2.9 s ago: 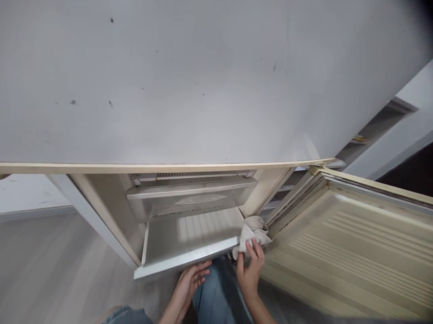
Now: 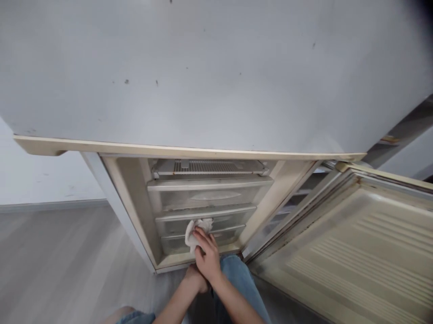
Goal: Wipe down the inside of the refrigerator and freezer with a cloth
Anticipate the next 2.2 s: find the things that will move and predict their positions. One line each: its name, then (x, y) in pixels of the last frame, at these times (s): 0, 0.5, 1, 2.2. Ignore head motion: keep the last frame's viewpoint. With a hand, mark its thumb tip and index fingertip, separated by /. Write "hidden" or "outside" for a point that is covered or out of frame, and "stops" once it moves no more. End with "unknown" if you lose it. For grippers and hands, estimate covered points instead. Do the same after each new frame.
white cloth: (196, 231) (173, 220) (212, 225) (181, 243)
right hand: (201, 246)/(193, 233) (165, 238)/(155, 228) (210, 238)/(200, 231) (203, 250)/(200, 264)

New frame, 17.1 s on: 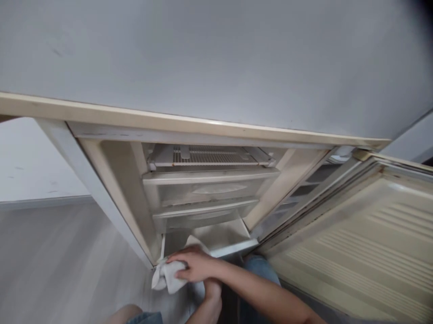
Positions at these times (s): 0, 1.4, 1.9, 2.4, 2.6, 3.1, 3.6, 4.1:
white cloth: (172, 274) (246, 240) (236, 224) (213, 233) (202, 235) (204, 236) (216, 235) (195, 246)
right hand: (178, 274)/(168, 260) (250, 243)/(252, 239) (236, 227)/(241, 217) (196, 234)/(196, 223) (194, 237)/(193, 225) (203, 244)/(202, 231) (212, 243)/(214, 230) (196, 256)/(196, 242)

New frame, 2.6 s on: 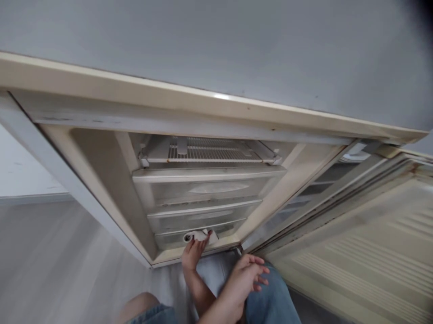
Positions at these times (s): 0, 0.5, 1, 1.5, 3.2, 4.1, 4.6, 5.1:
white cloth: (201, 236) (203, 237) (216, 235) (193, 247) hidden hidden hidden (150, 209)
left hand: (263, 269)/(264, 263) (259, 264)/(258, 259) (260, 264)/(260, 258) (259, 264)/(260, 259) (265, 269)/(262, 265) (265, 271)/(264, 265) (261, 266)/(259, 261) (289, 298)/(284, 277)
right hand: (192, 238)/(192, 225) (202, 245)/(201, 231) (212, 243)/(214, 230) (195, 258)/(195, 243) unknown

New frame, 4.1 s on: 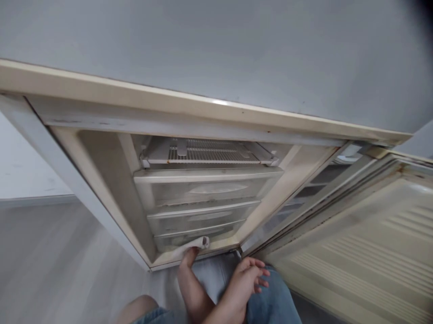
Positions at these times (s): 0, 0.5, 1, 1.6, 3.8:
white cloth: hidden hidden (150, 208) (113, 237) (313, 171)
left hand: (263, 270)/(262, 265) (259, 265)/(257, 260) (285, 295)/(281, 275) (278, 280)/(280, 266) (297, 287)/(302, 277)

